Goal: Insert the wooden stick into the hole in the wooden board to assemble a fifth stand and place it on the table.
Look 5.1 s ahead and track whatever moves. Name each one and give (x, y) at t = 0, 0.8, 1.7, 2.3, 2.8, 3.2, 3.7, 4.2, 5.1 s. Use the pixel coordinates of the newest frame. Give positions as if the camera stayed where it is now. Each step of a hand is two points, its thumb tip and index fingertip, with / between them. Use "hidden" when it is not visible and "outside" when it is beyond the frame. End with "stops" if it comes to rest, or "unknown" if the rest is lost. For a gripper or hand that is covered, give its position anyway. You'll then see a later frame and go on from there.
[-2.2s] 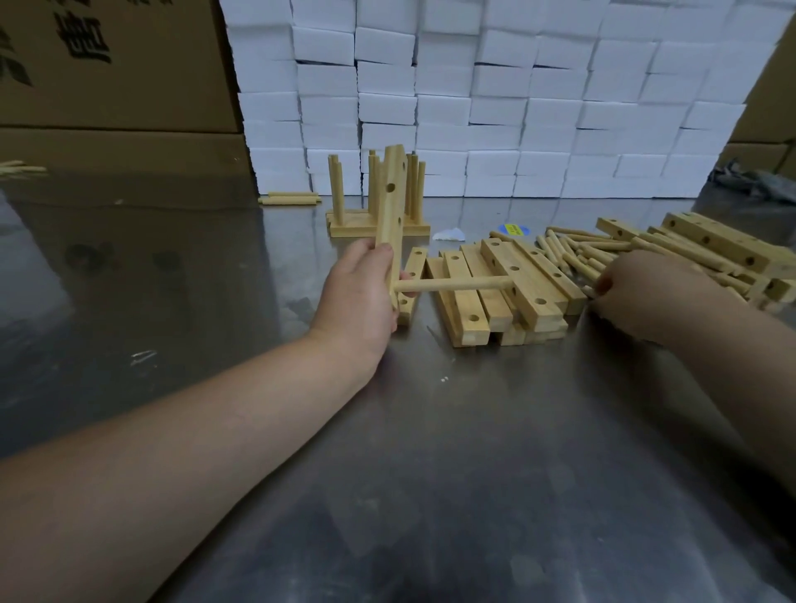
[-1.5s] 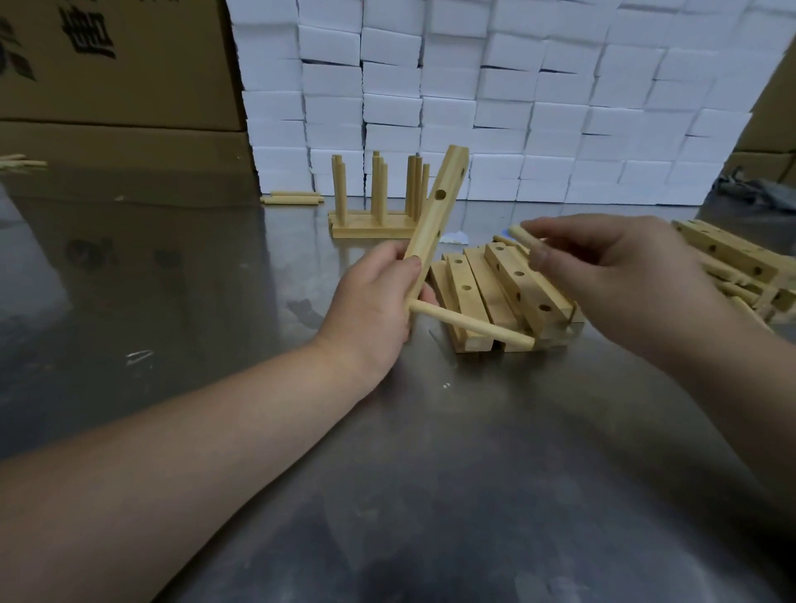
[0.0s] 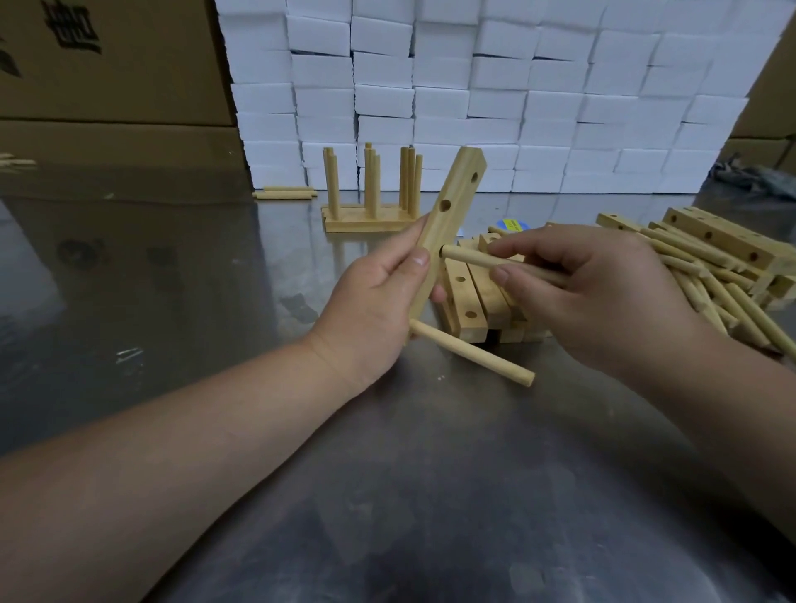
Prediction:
wooden board with holes and a peg: (442, 236) (442, 249) (430, 253) (443, 249) (440, 249) (449, 249) (459, 231) (388, 242) (397, 245)
round wooden stick: (500, 264) (502, 273) (507, 246) (492, 255) (484, 268) (482, 270) (486, 263) (452, 221) (456, 243)
left hand: (420, 242)/(451, 209) (434, 256)/(456, 218) (414, 246)/(453, 251) (439, 249)/(473, 244) (436, 247)/(468, 233) (437, 255)/(463, 215) (449, 253)/(473, 183) (381, 237)/(400, 229) (383, 248)/(412, 228)
right hand: (486, 267)/(471, 254) (483, 280)/(482, 270) (492, 240)/(493, 229) (493, 261)/(464, 274) (479, 273)/(465, 269) (486, 277)/(463, 262) (489, 255)/(476, 276) (607, 189)/(581, 212) (607, 292)/(622, 307)

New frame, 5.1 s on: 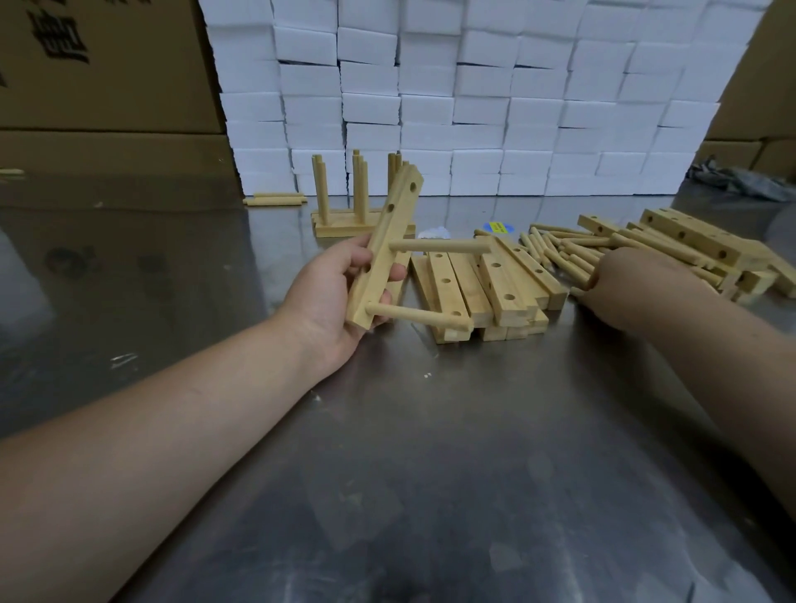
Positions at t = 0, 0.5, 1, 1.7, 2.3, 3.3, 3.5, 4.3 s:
wooden board with holes and a peg: (384, 249) (411, 246) (423, 261) (402, 299) (402, 307) (408, 316) (406, 317) (384, 292)
round wooden stick: (440, 246) (469, 278) (481, 298) (475, 324) (481, 329) (486, 342) (486, 342) (436, 212)
round wooden stick: hidden (539, 205) (506, 231) (484, 250) (493, 253) (482, 257) (482, 258) (514, 206)
left hand: (370, 252)/(398, 233) (398, 255)/(422, 233) (419, 277)/(441, 243) (431, 274)/(446, 234) (423, 276)/(446, 225) (429, 279)/(460, 224) (428, 279)/(461, 226) (423, 271)/(478, 291)
right hand: (588, 290)/(601, 304) (545, 196)/(528, 188) (499, 238)/(498, 231) (482, 249)/(468, 246) (488, 250)/(489, 259) (485, 246)/(487, 277) (490, 241)/(487, 276) (478, 284)/(463, 251)

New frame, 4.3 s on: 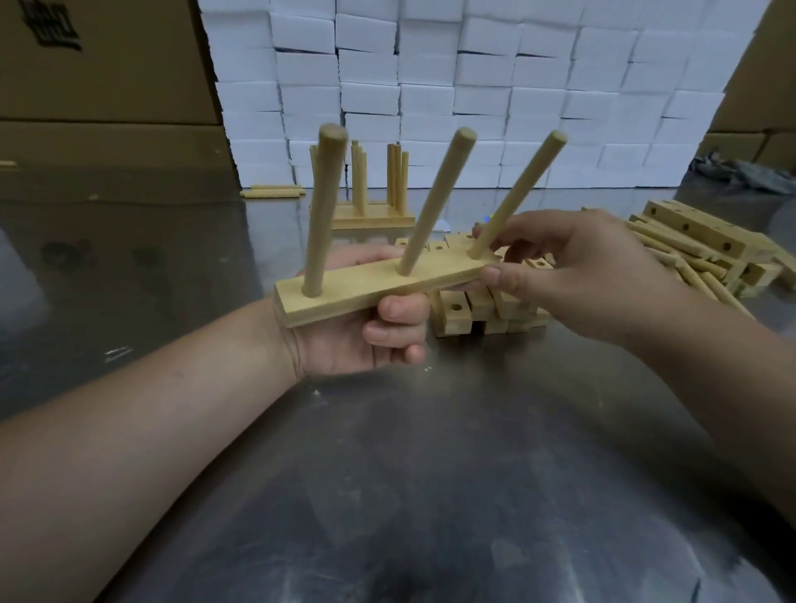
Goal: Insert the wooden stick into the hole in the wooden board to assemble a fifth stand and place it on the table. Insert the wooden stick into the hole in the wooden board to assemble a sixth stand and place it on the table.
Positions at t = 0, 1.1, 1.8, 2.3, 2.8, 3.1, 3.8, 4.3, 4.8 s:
wooden board with holes and a peg: (383, 283) (452, 225) (442, 163) (390, 221) (385, 218) (370, 217) stops
round wooden stick: (437, 201) (440, 159) (423, 120) (378, 189) (368, 185) stops
round wooden stick: (519, 194) (527, 143) (522, 106) (432, 183) (419, 180) (413, 169) stops
wooden board with holes: hidden (393, 276) (393, 276) (393, 276) (393, 276) (393, 276) (396, 267) (352, 217) (387, 227)
left hand: (423, 262)/(479, 284) (381, 240)/(368, 209) (351, 177)/(343, 159) (334, 228)/(325, 221) (325, 227)/(307, 236) (321, 229)/(323, 238) (386, 294)/(393, 262) (318, 257)/(329, 233) (358, 231)/(388, 243)
right hand: (480, 275)/(465, 241) (513, 214)/(508, 200) (543, 201)/(535, 184) (529, 211)/(508, 206) (519, 216)/(504, 230) (540, 209)/(521, 226) (611, 279)/(591, 276) (593, 280)/(576, 272) (535, 198)/(504, 183)

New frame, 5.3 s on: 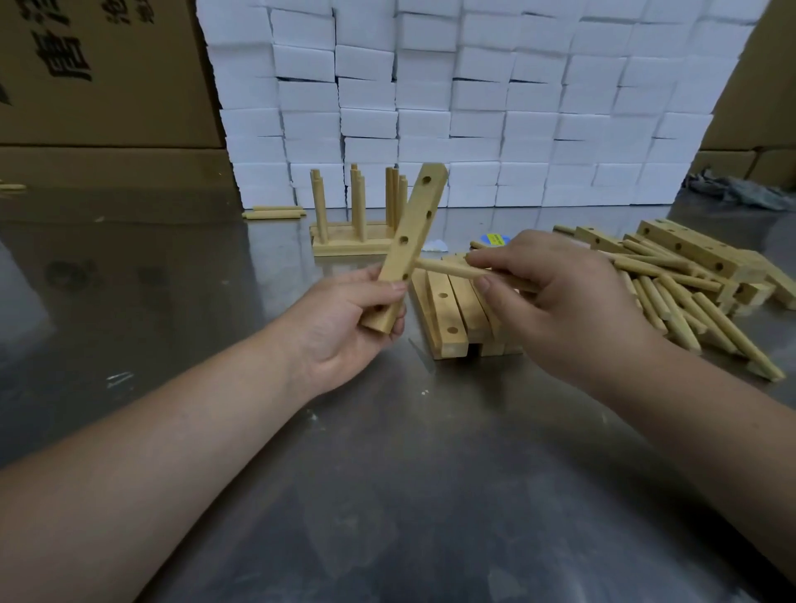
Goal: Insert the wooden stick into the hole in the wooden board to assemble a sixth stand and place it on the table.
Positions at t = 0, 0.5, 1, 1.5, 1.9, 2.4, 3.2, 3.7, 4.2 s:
wooden board with holes: (407, 246) (400, 260) (399, 256) (401, 241) (398, 226) (398, 215) (347, 235) (353, 237) (374, 243)
round wooden stick: (466, 271) (450, 304) (450, 318) (437, 314) (429, 310) (433, 302) (415, 277) (420, 284) (426, 313)
left hand: (416, 290)/(421, 269) (389, 265)/(421, 271) (392, 254)/(419, 266) (390, 241)/(419, 252) (389, 233)/(419, 243) (394, 239)/(411, 229) (332, 243)/(359, 250) (338, 248)/(362, 252) (352, 259)/(381, 268)
right hand: (473, 273)/(455, 253) (453, 305)/(435, 294) (433, 324)/(420, 314) (431, 313)/(416, 307) (431, 299)/(421, 326) (441, 295)/(429, 298) (580, 298)/(570, 306) (575, 290)/(581, 285) (603, 235)/(600, 220)

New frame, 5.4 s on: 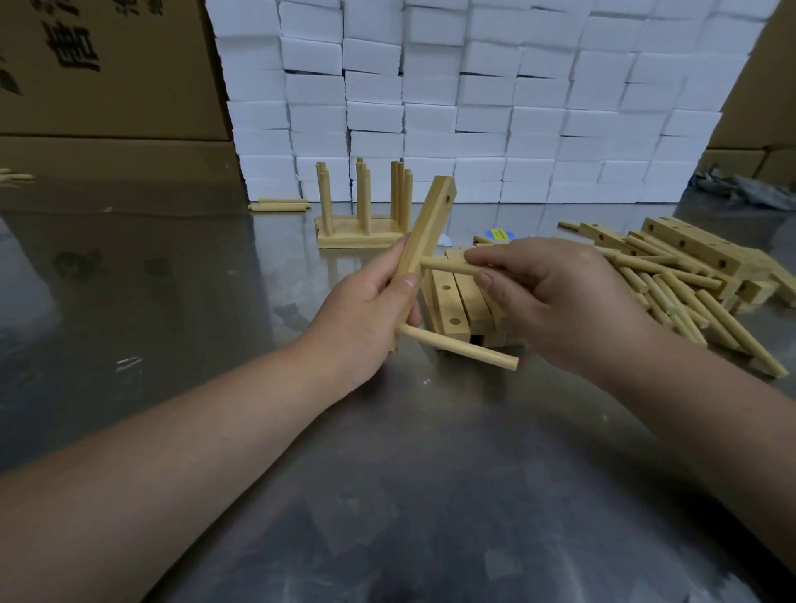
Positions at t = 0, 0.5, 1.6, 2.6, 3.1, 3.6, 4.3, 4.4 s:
wooden board with holes: (418, 252) (420, 248) (426, 238) (390, 248) (400, 255) (422, 265) (429, 262) (429, 262)
round wooden stick: (458, 347) (461, 345) (467, 344) (428, 315) (433, 330) (439, 354) (442, 363) (446, 363)
round wooden stick: (470, 269) (473, 266) (463, 258) (445, 249) (459, 261) (480, 288) (486, 296) (489, 295)
round wooden stick: hidden hidden hidden hidden (564, 198) (509, 225) stops
left hand: (407, 268)/(428, 225) (410, 254)/(430, 210) (415, 250)/(442, 209) (376, 249)/(398, 250) (388, 255)/(416, 253) (411, 265)/(431, 228) (418, 267)/(439, 226) (418, 266)/(436, 223)
right hand: (478, 271)/(463, 267) (469, 269)/(455, 247) (477, 240)/(468, 282) (602, 306)/(604, 310) (568, 204)/(557, 213) (528, 221)/(506, 220) (520, 230)/(496, 230) (515, 231)/(495, 234)

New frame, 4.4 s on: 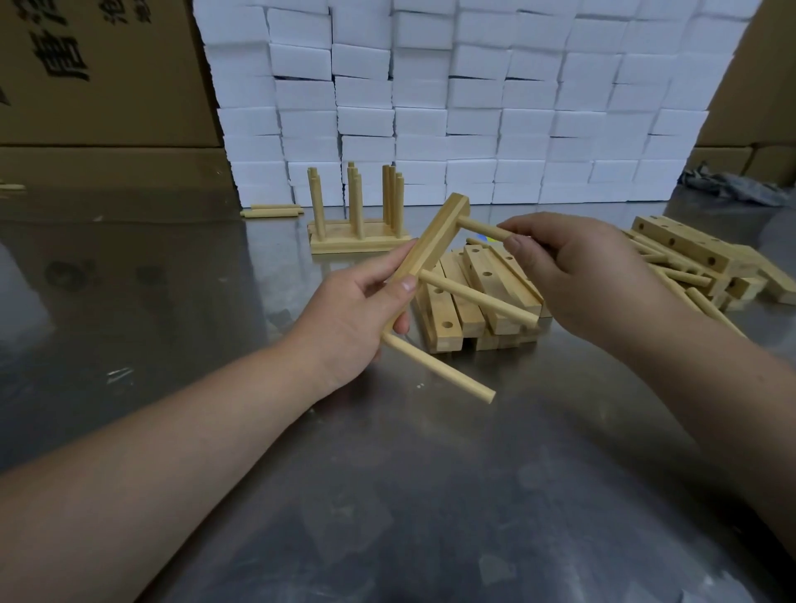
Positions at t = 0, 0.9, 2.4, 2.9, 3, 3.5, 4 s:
wooden board with holes: (420, 266) (427, 261) (450, 238) (445, 249) (440, 247) (356, 247) (354, 270)
round wooden stick: (439, 367) (449, 372) (373, 161) (357, 193) (353, 191) (284, 209) (295, 240)
round wooden stick: (480, 297) (487, 300) (455, 160) (436, 180) (433, 179) (345, 195) (347, 228)
round wooden stick: (496, 233) (498, 228) (536, 157) (518, 165) (517, 167) (403, 181) (398, 217)
left hand: (409, 270)/(426, 227) (430, 289)/(439, 223) (369, 235)/(371, 220) (370, 255)/(361, 225) (364, 253)/(355, 223) (299, 253)/(287, 241) (304, 275)/(296, 271)
right hand: (505, 233)/(485, 237) (513, 213)/(506, 251) (498, 228)/(496, 219) (495, 237)/(497, 202) (498, 235)/(505, 197) (579, 219)/(564, 215) (569, 240)/(555, 228)

